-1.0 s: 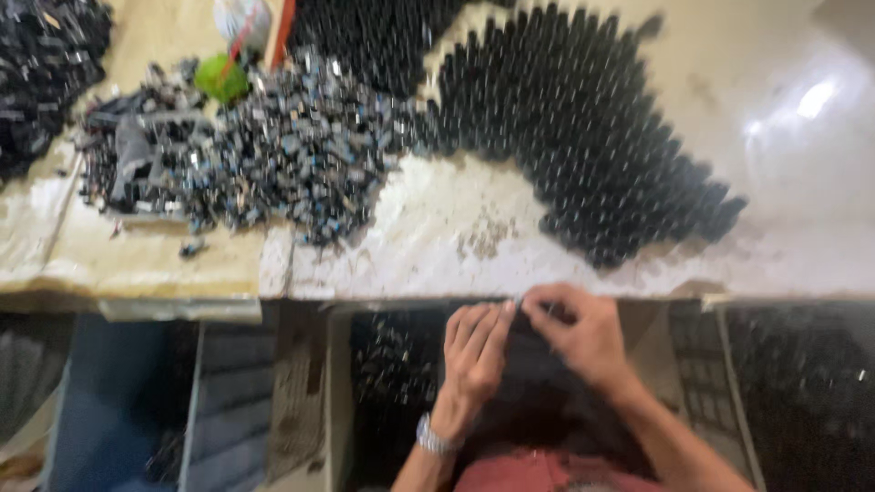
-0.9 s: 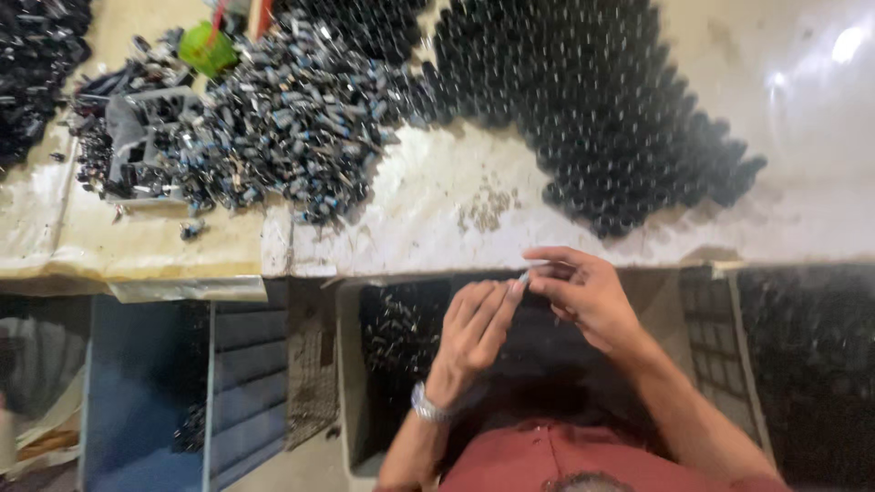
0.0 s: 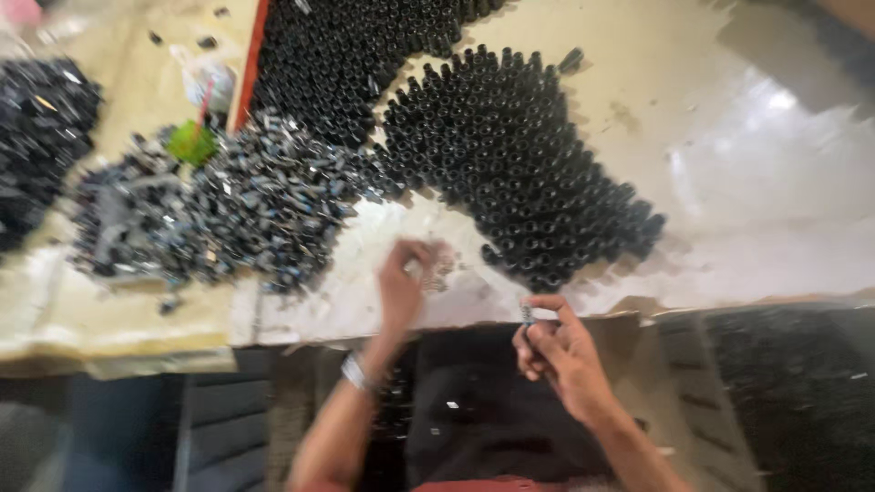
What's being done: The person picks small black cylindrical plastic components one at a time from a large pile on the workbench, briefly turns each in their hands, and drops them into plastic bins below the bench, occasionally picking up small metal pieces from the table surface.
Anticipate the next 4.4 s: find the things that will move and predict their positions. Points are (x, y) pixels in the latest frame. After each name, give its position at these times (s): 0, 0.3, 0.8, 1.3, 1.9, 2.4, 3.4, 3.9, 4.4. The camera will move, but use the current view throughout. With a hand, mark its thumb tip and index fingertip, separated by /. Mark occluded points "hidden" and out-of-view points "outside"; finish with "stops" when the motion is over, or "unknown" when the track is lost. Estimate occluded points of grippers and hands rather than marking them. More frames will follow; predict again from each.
small grey-blue cylindrical component with metal tip: (526, 316) (479, 339) (405, 421) hidden hidden hidden hidden hidden hidden
small grey-blue cylindrical component with metal tip: hidden hidden hidden hidden (303, 251) (449, 343) (490, 345) (487, 349) (453, 343)
left hand: (444, 255)/(433, 247) (467, 340)/(475, 315) (394, 411)/(395, 353) (333, 256)/(327, 239) (315, 250)/(309, 244) (439, 363)/(428, 346) (410, 335)/(410, 329) (378, 221)/(361, 214) (446, 357)/(436, 342)
right hand: (534, 329)/(528, 310) (489, 347)/(490, 342) (445, 373)/(441, 363) (444, 342)/(443, 304) (465, 335)/(458, 324) (471, 335)/(474, 322) (501, 344)/(499, 335) (489, 365)/(485, 330) (473, 345)/(475, 344)

